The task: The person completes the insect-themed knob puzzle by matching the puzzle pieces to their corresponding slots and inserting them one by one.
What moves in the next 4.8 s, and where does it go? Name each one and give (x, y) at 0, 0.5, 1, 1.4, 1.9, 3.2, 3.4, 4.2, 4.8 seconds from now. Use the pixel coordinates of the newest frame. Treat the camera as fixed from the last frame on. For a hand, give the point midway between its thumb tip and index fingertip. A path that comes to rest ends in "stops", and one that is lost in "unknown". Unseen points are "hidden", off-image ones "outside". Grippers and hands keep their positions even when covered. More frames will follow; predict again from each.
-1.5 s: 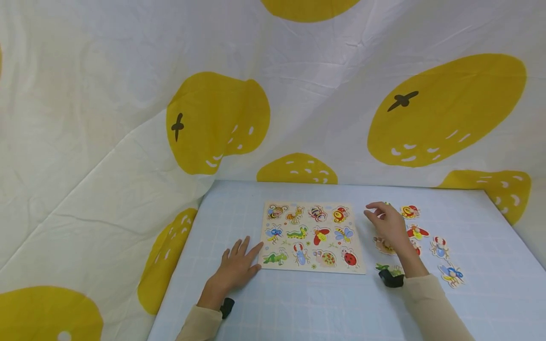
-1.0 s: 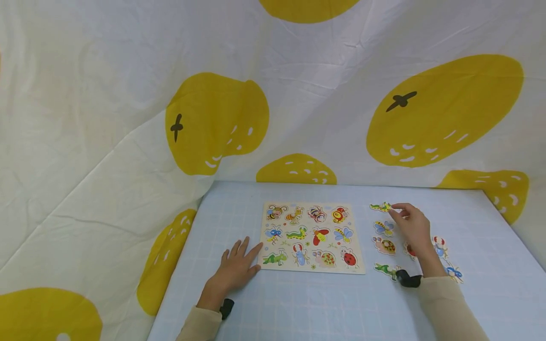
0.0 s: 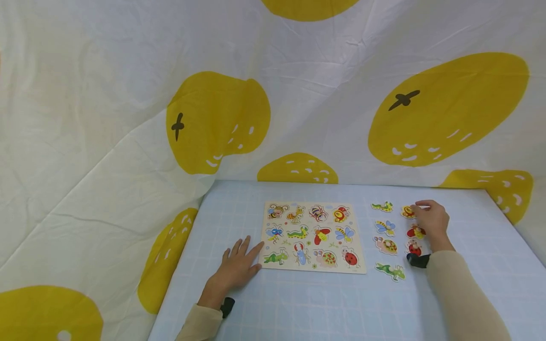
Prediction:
red-headed yellow bug puzzle piece: (409, 211) (408, 211) (409, 211) (411, 212) (409, 213) (369, 208) (360, 208) (341, 211) (340, 214)
right hand: (420, 206) (419, 212) (417, 214) (420, 215) (418, 215) (374, 209) (365, 209) (345, 211) (342, 215)

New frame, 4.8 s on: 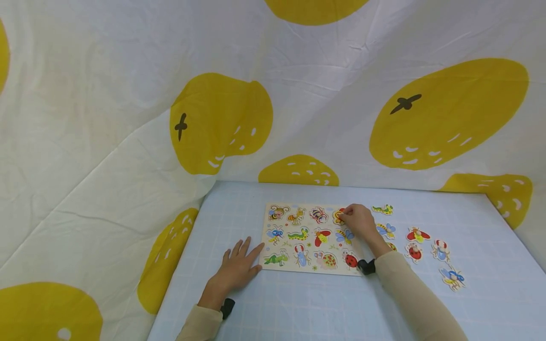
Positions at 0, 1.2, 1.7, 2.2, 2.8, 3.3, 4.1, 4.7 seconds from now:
right hand: (343, 217) (346, 215) (357, 216) (376, 222) (413, 240) (442, 255) (465, 277) (460, 285)

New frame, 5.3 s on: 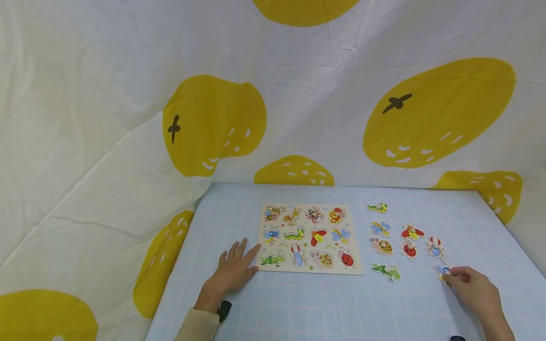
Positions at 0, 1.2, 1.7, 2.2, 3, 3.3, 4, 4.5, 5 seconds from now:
blue dragonfly puzzle piece: (444, 274) (410, 258) (383, 253) (364, 248) (331, 240) (319, 237) (292, 233) (275, 233) (271, 234)
right hand: (453, 281) (415, 261) (386, 257) (367, 251) (334, 243) (322, 241) (294, 236) (278, 237) (271, 238)

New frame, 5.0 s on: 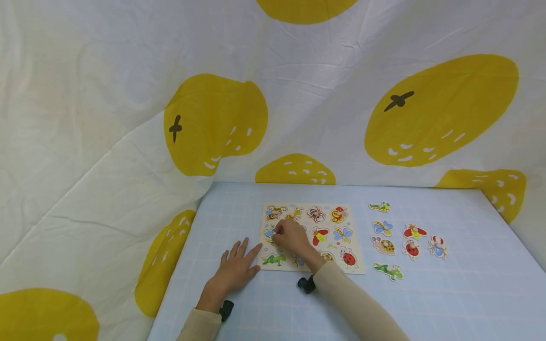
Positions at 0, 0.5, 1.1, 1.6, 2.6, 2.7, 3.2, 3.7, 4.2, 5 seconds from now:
right hand: (272, 238) (270, 239) (275, 232) (299, 227) (365, 228) (370, 225) (390, 208) (385, 205) (382, 207) (380, 207)

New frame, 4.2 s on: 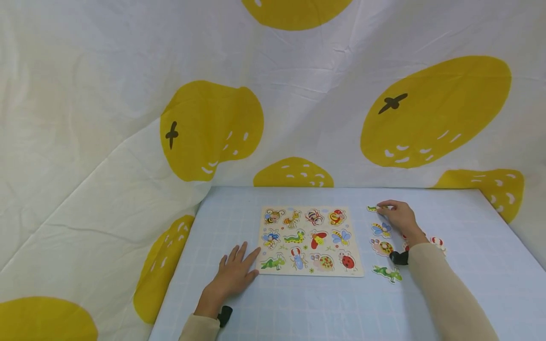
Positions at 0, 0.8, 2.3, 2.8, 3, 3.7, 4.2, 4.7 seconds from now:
green caterpillar puzzle piece: (378, 208) (376, 207) (341, 216) (323, 221) (317, 223) (298, 234) (294, 237) (294, 237)
right hand: (380, 209) (378, 208) (343, 216) (323, 223) (315, 225) (297, 235) (292, 240) (291, 240)

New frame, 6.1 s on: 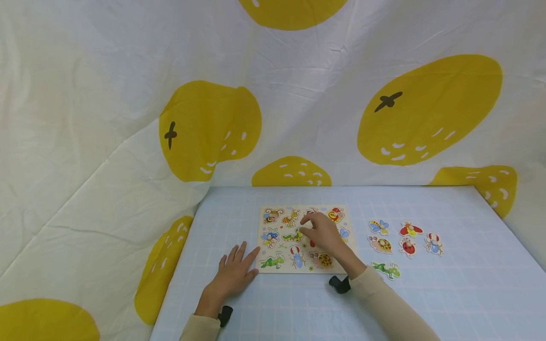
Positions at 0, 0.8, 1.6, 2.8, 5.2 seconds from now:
red-winged firefly puzzle piece: (410, 229) (410, 229) (410, 229) (409, 229) (383, 225)
right hand: (300, 230) (326, 227) (375, 221) (415, 228) (389, 223)

